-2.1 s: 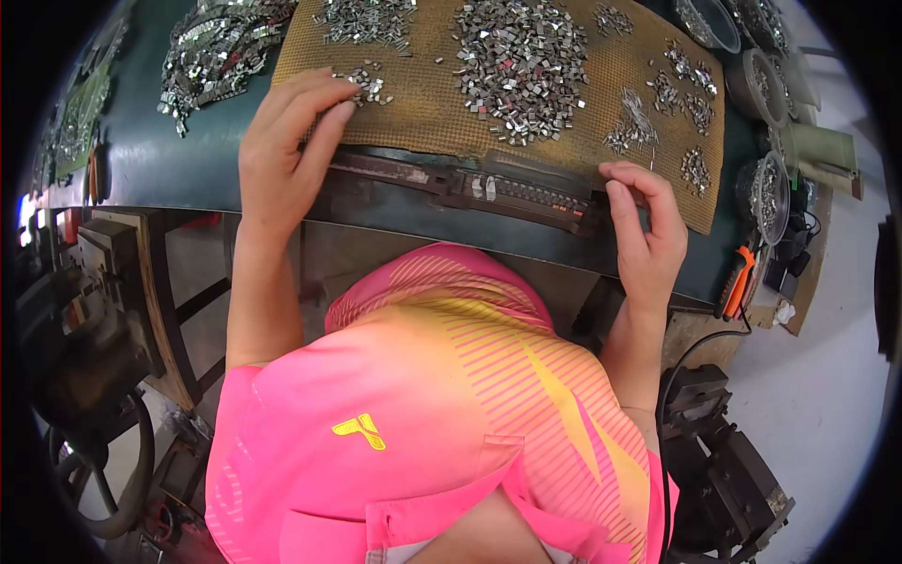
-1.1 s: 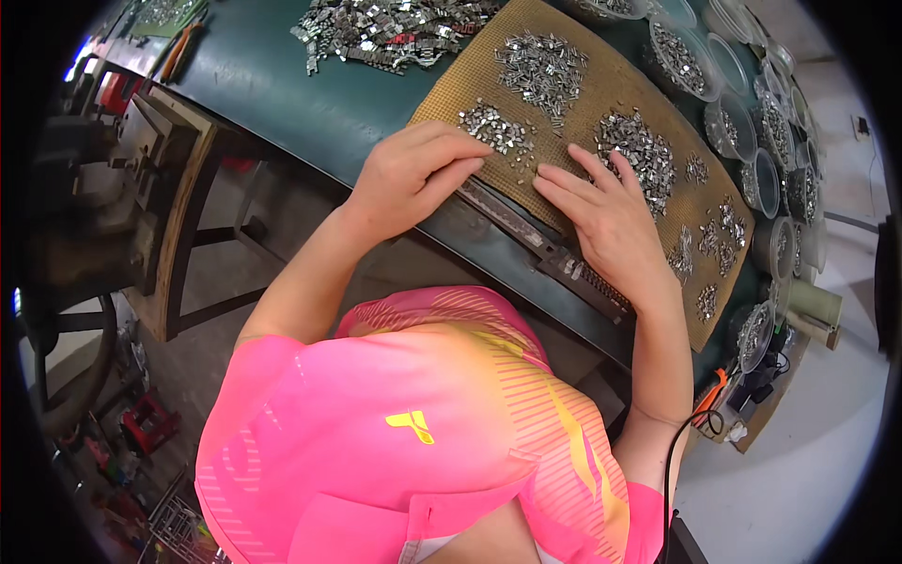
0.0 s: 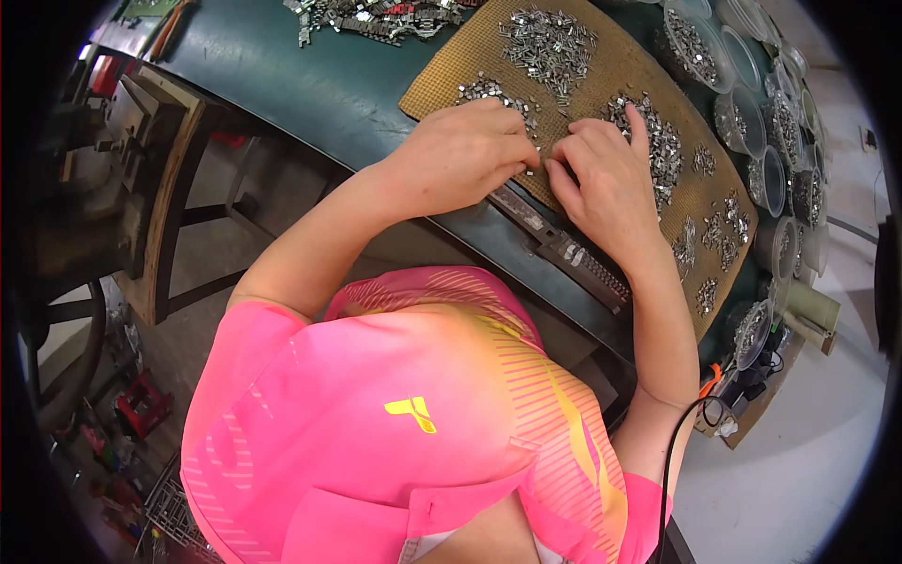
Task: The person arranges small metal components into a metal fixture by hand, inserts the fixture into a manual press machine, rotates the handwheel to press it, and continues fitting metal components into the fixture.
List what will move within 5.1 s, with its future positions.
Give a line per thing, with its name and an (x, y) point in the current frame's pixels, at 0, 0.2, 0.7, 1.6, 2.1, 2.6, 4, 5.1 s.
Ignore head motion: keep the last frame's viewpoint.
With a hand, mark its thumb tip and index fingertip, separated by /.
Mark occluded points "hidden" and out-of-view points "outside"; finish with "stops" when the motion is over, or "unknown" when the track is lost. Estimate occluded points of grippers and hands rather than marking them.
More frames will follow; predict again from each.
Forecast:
left hand: (519, 170)/(526, 162) (517, 167)/(526, 164) (517, 166)/(527, 161) (528, 167)/(529, 156) (520, 167)/(523, 157) (541, 190)/(545, 177) (514, 163)/(523, 153) (518, 150)/(522, 143)
right hand: (554, 166)/(561, 157) (557, 182)/(565, 174) (566, 186)/(567, 177) (560, 181)/(563, 174) (626, 265)/(633, 261) (608, 289)/(614, 284) (615, 275)/(623, 266) (563, 162)/(567, 160)

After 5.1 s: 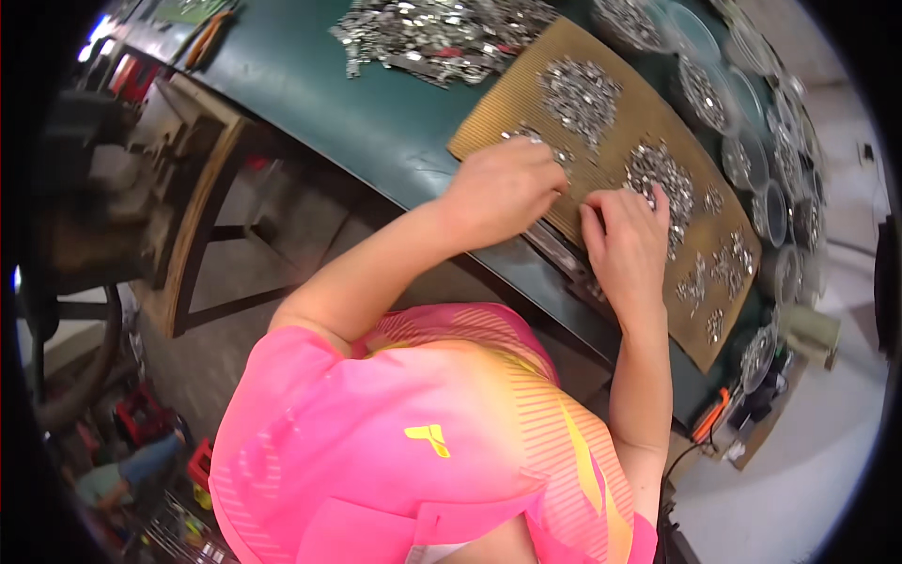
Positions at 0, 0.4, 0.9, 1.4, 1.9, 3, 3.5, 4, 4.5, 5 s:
small silver metal link: hidden hidden (579, 202) (579, 202) (579, 202) (579, 202) (574, 199) (581, 207) (640, 290) hidden
left hand: (552, 197)/(557, 191) (557, 197)/(557, 189) (545, 191)/(547, 184) (540, 189)/(545, 184) (597, 289)/(605, 282) (539, 186)/(548, 180) (531, 185)/(538, 176) (539, 194)/(545, 186) (539, 181)/(540, 175) (590, 281)/(598, 272)
right hand: (592, 210)/(596, 208) (640, 284)/(645, 280) (621, 320)/(626, 317) (623, 322)/(630, 315) (624, 318)/(632, 311) (624, 298)/(635, 287) (576, 207)/(585, 207) (587, 213)/(593, 211) (637, 296)/(643, 293) (615, 313)/(622, 308)

